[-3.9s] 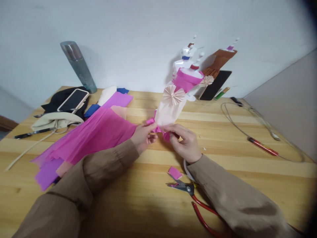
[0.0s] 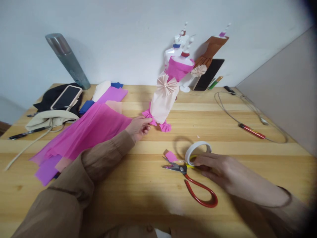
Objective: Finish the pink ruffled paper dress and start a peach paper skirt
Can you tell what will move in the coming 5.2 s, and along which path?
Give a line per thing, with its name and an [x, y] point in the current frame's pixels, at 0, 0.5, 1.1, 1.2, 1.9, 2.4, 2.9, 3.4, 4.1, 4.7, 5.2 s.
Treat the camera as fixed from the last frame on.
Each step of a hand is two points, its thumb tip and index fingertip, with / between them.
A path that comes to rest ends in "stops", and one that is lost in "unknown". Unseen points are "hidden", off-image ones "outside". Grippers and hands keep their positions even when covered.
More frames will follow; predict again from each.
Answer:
roll of white tape: [198, 153] [189, 147] [183, 150] [182, 146] [178, 128] [154, 110] [163, 131] [178, 150] [191, 121] [187, 120] [187, 120]
small pink paper scrap: [170, 157] [170, 157] [174, 155] [175, 154] [179, 152] [193, 129] hidden hidden hidden hidden hidden
left hand: [154, 119]/[151, 119] [171, 141]/[173, 140] [185, 166]/[175, 165] [185, 164]/[172, 164] [184, 144]/[182, 148] [166, 128]/[169, 133] [170, 141]/[163, 150] [177, 165]/[165, 168] [155, 129]/[155, 137] [145, 122]/[146, 124] [153, 121]/[152, 121]
right hand: [199, 168]/[194, 170] [195, 158]/[190, 158] [198, 156]/[190, 154] [199, 155]/[193, 152] [192, 148]/[182, 142] [193, 131]/[193, 129] [191, 125]/[196, 135] [188, 150]/[174, 143] [198, 127]/[190, 127] [197, 169]/[182, 159] [207, 177]/[193, 173]

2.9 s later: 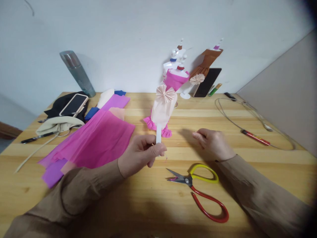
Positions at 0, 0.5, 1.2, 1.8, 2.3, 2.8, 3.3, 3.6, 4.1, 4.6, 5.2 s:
scissors with red and yellow handles: [190, 181] [190, 181] [190, 181] [190, 181] [189, 174] [182, 154] [173, 130] [176, 128] [183, 127] [178, 128] [176, 127]
roll of white tape: [158, 136] [174, 153] [191, 127] [182, 120] stops
left hand: [168, 146]/[162, 155] [177, 170]/[165, 173] [156, 135]/[156, 142] [146, 128]/[148, 130] [155, 126]/[153, 127] [152, 126]/[149, 125] [148, 120]/[150, 125] [158, 128]/[157, 132] [154, 129]/[156, 129] [153, 122]/[152, 125] [152, 121]/[149, 124]
right hand: [192, 131]/[198, 141] [187, 155]/[174, 149] [199, 133]/[191, 133] [198, 176]/[183, 165] [209, 184]/[195, 180] unknown

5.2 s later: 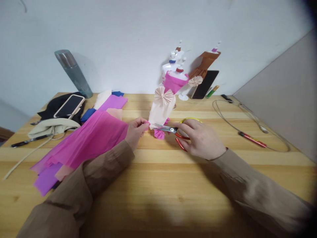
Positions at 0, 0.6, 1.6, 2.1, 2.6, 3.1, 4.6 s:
scissors with red and yellow handles: [175, 131] [166, 131] [165, 132] [166, 132] [167, 130] [167, 132] [173, 143]
left hand: [151, 124]/[148, 126] [149, 123]/[146, 125] [151, 124]/[148, 128] [144, 116]/[148, 122] [152, 128]/[152, 130] [151, 128]/[152, 129] [156, 142]/[159, 141]
right hand: [177, 135]/[172, 125] [169, 135]/[164, 126] [166, 137]/[161, 127] [168, 137]/[161, 128] [170, 134]/[163, 126] [170, 137]/[163, 128] [176, 144]/[170, 137]

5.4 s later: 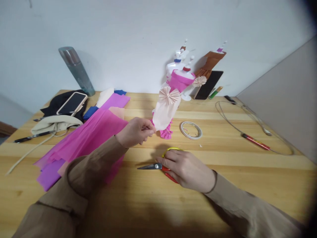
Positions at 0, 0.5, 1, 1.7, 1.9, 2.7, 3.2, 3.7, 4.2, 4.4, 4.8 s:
scissors with red and yellow handles: [161, 167] [154, 176] stops
left hand: [152, 132]/[153, 135] [158, 135]/[150, 142] [181, 152]/[169, 153] [149, 117]/[153, 131] [143, 116]/[146, 126] [144, 121]/[151, 131] [150, 122]/[154, 127] [152, 126]/[153, 127] [154, 124]/[154, 126] [155, 124]/[154, 125] [157, 125]/[155, 126]
right hand: [163, 167]/[155, 160] [166, 181]/[149, 168] [169, 153]/[168, 145] [198, 124]/[195, 126] [197, 123]/[197, 127] [168, 136]/[170, 134] [162, 134]/[164, 133] [158, 128]/[157, 130] stops

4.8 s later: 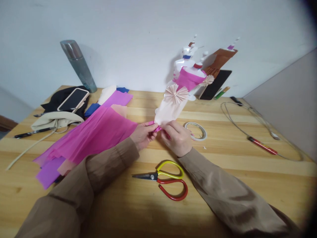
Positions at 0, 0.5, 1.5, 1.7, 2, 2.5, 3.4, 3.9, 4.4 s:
left hand: [160, 124]/[159, 126] [162, 125]/[159, 127] [153, 122]/[152, 124] [151, 121]/[151, 122] [159, 123]/[157, 125] [161, 127]/[158, 126] stops
right hand: [162, 128]/[160, 131] [162, 131]/[160, 131] [161, 133]/[158, 132] [162, 132]/[159, 132] [164, 132]/[159, 131] [164, 133]/[159, 131] [167, 135]/[171, 140] [162, 133]/[164, 134] [165, 132]/[162, 128]

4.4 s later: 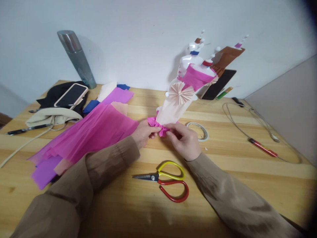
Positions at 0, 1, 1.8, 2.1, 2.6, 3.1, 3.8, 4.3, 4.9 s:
left hand: [164, 129]/[160, 127] [165, 128]/[159, 126] [163, 127]/[158, 126] [162, 126]/[158, 125] [162, 126]/[157, 124] [163, 125]/[158, 125] [170, 129]/[164, 126] [165, 126]/[159, 125] [166, 125]/[159, 125]
right hand: [167, 132]/[163, 128] [169, 129]/[167, 132] [170, 132]/[171, 136] [174, 132]/[176, 136] [178, 131]/[179, 135] [178, 131]/[180, 135] [170, 132]/[174, 134] [178, 131]/[181, 134] [181, 130]/[184, 134]

